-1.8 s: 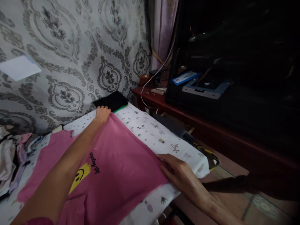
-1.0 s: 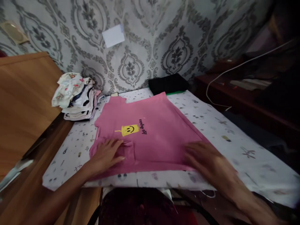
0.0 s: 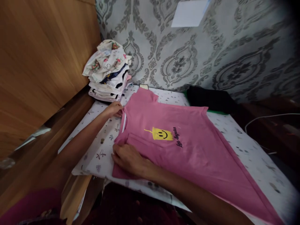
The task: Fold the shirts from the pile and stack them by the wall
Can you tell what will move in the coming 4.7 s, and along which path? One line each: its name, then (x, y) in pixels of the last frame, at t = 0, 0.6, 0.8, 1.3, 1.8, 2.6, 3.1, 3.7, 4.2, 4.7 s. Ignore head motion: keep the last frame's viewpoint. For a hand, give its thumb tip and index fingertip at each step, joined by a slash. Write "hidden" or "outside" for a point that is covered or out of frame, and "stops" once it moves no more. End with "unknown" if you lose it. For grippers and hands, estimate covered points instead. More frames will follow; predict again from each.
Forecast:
pink T-shirt with yellow smiley print: (176, 142) (172, 141) (173, 139) (174, 138) (174, 139) (175, 140) (176, 142) (173, 143) (181, 148) (186, 149)
left hand: (124, 109)/(123, 109) (120, 112)/(121, 112) (115, 112)/(117, 112) (119, 112)/(119, 113) (116, 112)/(117, 114) (115, 138)/(113, 141) (113, 141)/(112, 139) (111, 140)/(114, 137) (138, 156)/(136, 155) (143, 159)/(136, 159)
right hand: (114, 156)/(114, 154) (121, 135)/(118, 136) (126, 116)/(121, 117) (125, 113)/(121, 115) (121, 115)/(116, 115) (121, 116)/(116, 115) (122, 115)/(116, 115) (113, 195)/(104, 184) (155, 164)/(152, 154) (163, 196)/(159, 189)

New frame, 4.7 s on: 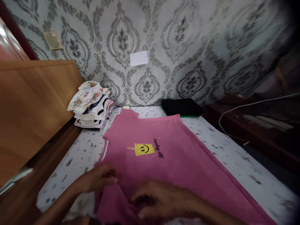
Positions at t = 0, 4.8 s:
pink T-shirt with yellow smiley print: (157, 157) (158, 170)
right hand: (139, 213)/(138, 207) (197, 135)/(198, 134)

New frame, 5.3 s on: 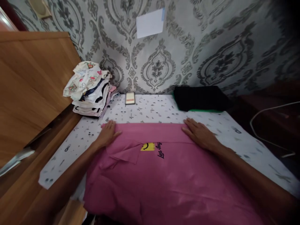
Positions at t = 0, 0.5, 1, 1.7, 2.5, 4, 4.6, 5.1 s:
pink T-shirt with yellow smiley print: (159, 162) (159, 165) (157, 165) (156, 167) (156, 170) (151, 169) (150, 170) (148, 172)
left hand: (122, 132)/(117, 123) (103, 124)/(105, 120) (100, 124)/(103, 126) (110, 163)/(110, 158) (111, 167)/(112, 170) (114, 178)/(117, 176) (102, 215)/(108, 200) outside
right hand: (182, 129)/(181, 121) (185, 126)/(184, 122) (185, 126)/(184, 122) (132, 165)/(134, 156) (150, 165)/(145, 166) (144, 158)/(141, 150) (142, 167)/(140, 164) (176, 212)/(173, 200)

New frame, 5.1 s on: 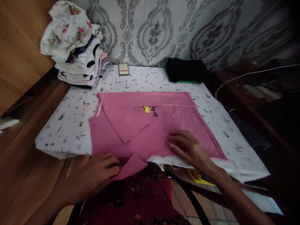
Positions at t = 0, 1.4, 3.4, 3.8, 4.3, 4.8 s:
pink T-shirt with yellow smiley print: (151, 123) (155, 113) (147, 111) (154, 108) stops
left hand: (113, 176)/(117, 179) (105, 89)/(108, 89) unknown
right hand: (171, 144)/(167, 140) (219, 113)/(214, 113) (206, 112)/(205, 109) (204, 114)/(204, 109) stops

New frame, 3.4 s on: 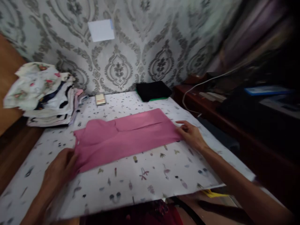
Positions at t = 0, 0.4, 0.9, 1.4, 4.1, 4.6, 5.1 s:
pink T-shirt with yellow smiley print: (127, 136) (129, 135) (129, 136) (131, 135) (125, 141) (125, 142) (129, 139)
right hand: (175, 128)/(175, 124) (174, 130)/(174, 124) (173, 130)/(173, 125) (173, 130)/(173, 125) (183, 135)/(183, 136) (186, 135)/(186, 133) (185, 137)/(183, 135)

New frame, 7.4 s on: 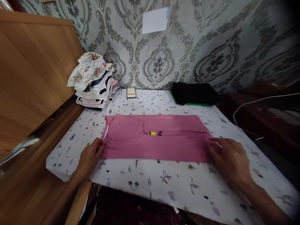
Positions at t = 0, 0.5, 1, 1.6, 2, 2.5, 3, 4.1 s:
pink T-shirt with yellow smiley print: (157, 137) (157, 135) (155, 134) (156, 135) (155, 135) (155, 136) (159, 136) (147, 138)
left hand: (104, 145)/(103, 147) (103, 145)/(103, 146) (103, 143)/(103, 142) (123, 122)/(124, 117) (124, 123)/(123, 122) (117, 118)/(119, 118) (128, 135)/(126, 123) unknown
right hand: (206, 142)/(205, 141) (127, 119)/(127, 120) (129, 116)/(128, 116) (132, 119)/(126, 114) (133, 119)/(129, 114) (138, 117)/(135, 112) (135, 129)/(131, 121) (227, 151)/(218, 144)

